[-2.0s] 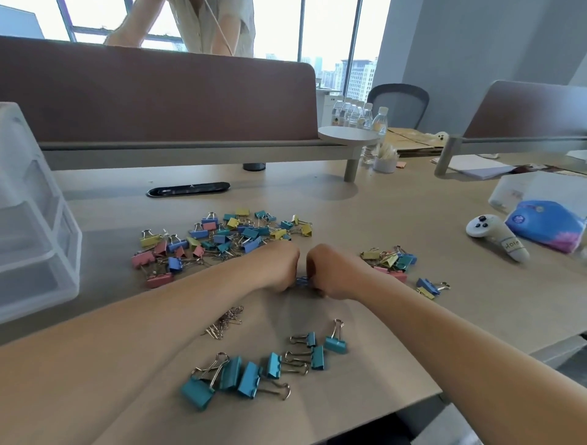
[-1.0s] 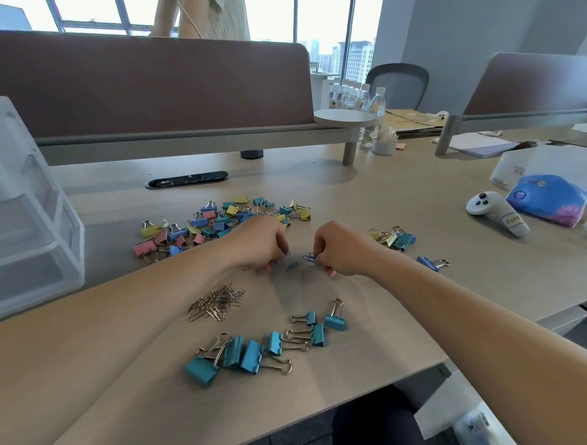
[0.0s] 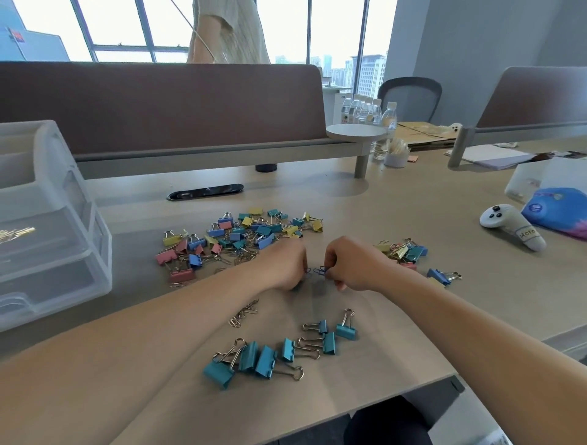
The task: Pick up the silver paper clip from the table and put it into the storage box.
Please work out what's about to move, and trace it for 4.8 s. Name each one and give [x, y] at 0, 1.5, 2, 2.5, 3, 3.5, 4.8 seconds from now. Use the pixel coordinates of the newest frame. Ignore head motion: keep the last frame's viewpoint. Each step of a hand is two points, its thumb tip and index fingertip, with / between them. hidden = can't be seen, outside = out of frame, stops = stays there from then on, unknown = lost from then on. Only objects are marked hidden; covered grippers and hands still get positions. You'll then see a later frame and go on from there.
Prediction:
bunch of blue paper clips: [318, 271] outside outside hidden hidden hidden hidden
left hand: [298, 271]/[298, 274] outside outside [74, 151]/[82, 165] [242, 232]/[248, 236] [234, 259]/[240, 258] [247, 279]/[244, 272]
right hand: [328, 274]/[330, 275] [14, 150]/[13, 152] [21, 155]/[14, 164] [121, 171]/[121, 176] [280, 239]/[280, 242] [261, 260]/[251, 254] [265, 265]/[262, 258]

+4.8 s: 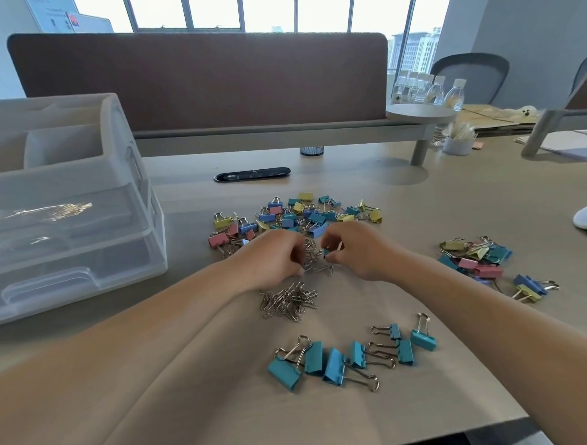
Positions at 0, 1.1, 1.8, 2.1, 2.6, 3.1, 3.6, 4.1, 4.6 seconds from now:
small teal binder clip: [326, 252] [370, 249] [392, 264] [439, 267] hidden hidden hidden hidden hidden
single blue paper clip: hidden [344, 259] [364, 269] stops
large teal binder clip: hidden hidden hidden hidden hidden hidden hidden [328, 223] [348, 225]
left hand: [305, 270]/[302, 262] [346, 250]/[350, 252] [373, 253]/[379, 256] [382, 252]/[385, 254] [329, 231]/[332, 229] [291, 221]/[297, 215] [292, 221]/[299, 217] [303, 220]/[305, 219] [318, 230]/[316, 226]
right hand: [324, 256]/[321, 249] [368, 252]/[366, 249] [393, 262]/[383, 258] [458, 260]/[450, 267] [372, 244]/[365, 236] [330, 224]/[309, 215] [316, 233]/[310, 228] [328, 209]/[320, 214] [351, 203]/[343, 210]

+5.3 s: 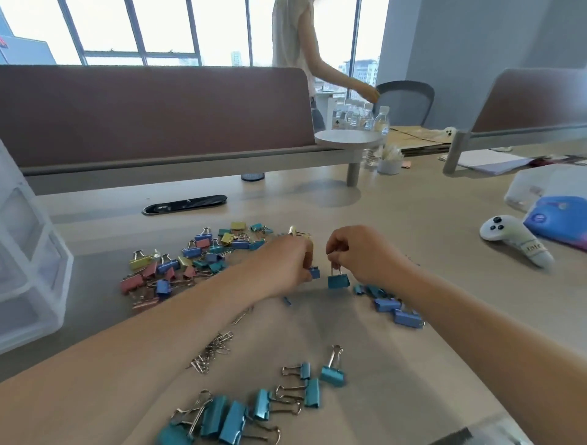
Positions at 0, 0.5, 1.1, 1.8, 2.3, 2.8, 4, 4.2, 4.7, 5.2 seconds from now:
blue binder clip: [314, 273] [352, 301] hidden hidden hidden hidden hidden hidden hidden hidden
large teal binder clip: [338, 281] [375, 300] [374, 300] [374, 300] [374, 300] [374, 300] [374, 300] [374, 300] [374, 300] hidden
bunch of silver paper clips: [212, 351] [212, 351] [212, 351] [207, 336] [202, 330] [206, 328] [197, 306] [197, 306] [198, 307] [169, 294]
left hand: [313, 272]/[308, 266] [353, 292]/[355, 287] [223, 287]/[231, 285] [190, 364]/[190, 337] [170, 324]/[188, 322] [188, 359]/[188, 331] [177, 317]/[172, 319] [180, 320]/[176, 322] [177, 319]/[178, 329] [132, 306]/[128, 316]
right hand: [332, 254]/[328, 257] [364, 268]/[357, 269] [276, 297]/[274, 287] [187, 381]/[212, 337] [193, 336]/[193, 319] [189, 358]/[203, 332] [196, 315]/[199, 321] [194, 319]/[198, 322] [196, 312]/[199, 316] [174, 301]/[173, 307]

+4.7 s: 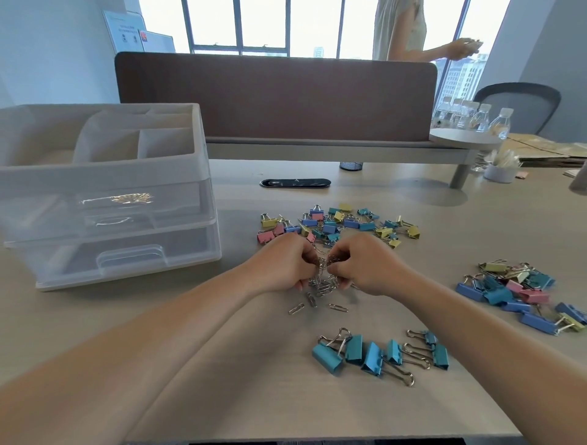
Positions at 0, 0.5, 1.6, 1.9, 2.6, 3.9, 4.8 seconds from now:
bunch of silver paper clips: [322, 265] [309, 247] [124, 132] [112, 130] [110, 150] [112, 153] hidden
left hand: [314, 269]/[313, 277] [294, 247]/[293, 254] [89, 126]/[112, 134] [77, 122]/[103, 129] [54, 113]/[70, 115] [40, 110]/[55, 123] [146, 144]/[148, 154]
right hand: [328, 267]/[330, 271] [322, 252]/[324, 255] [138, 127]/[141, 127] [132, 125]/[133, 127] [101, 131]/[97, 136] [104, 125]/[86, 141] [203, 141]/[193, 152]

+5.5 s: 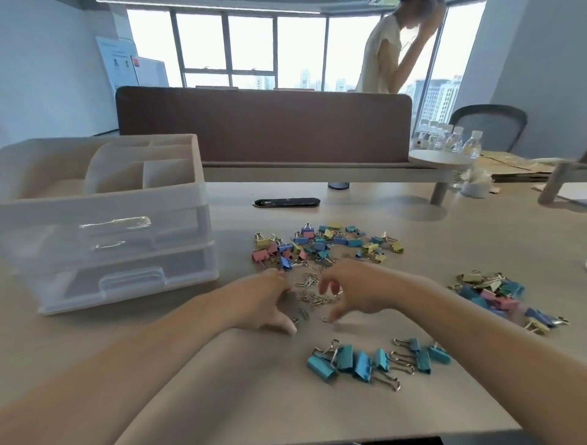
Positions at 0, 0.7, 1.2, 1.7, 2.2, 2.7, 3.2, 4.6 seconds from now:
left hand: [299, 331]/[288, 293] [303, 311]/[293, 284] [307, 298]/[307, 291] [317, 314]/[308, 278] [316, 291]/[319, 285] [306, 305]/[310, 277] [305, 301]/[309, 279] [313, 291]/[312, 280]
right hand: [324, 320]/[318, 293] [310, 307]/[311, 269] [314, 297]/[312, 286] [342, 300]/[343, 286] [333, 290]/[327, 285] [359, 276]/[348, 281] [329, 312]/[349, 297] [323, 291]/[319, 285]

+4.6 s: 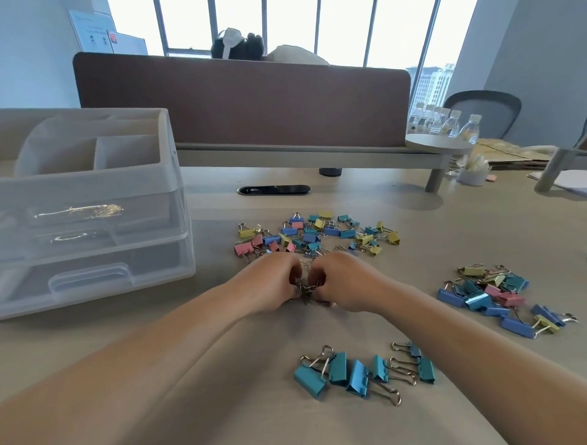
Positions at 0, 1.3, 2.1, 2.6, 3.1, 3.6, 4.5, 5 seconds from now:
bunch of silver paper clips: [305, 288] [304, 287] [293, 290] [295, 286] [294, 287] [286, 289] [238, 224] [41, 129]
left hand: [302, 288]/[301, 275] [294, 276]/[292, 273] [280, 271]/[280, 269] [281, 272]/[282, 271] [278, 273]/[279, 272] [268, 274]/[270, 273] [213, 214]/[206, 214] [14, 123]/[15, 117]
right hand: [313, 288]/[308, 281] [314, 272]/[312, 277] [308, 288]/[302, 284] [311, 280]/[305, 282] [312, 278]/[307, 282] [305, 285]/[300, 288] [267, 219]/[267, 224] [68, 124]/[63, 129]

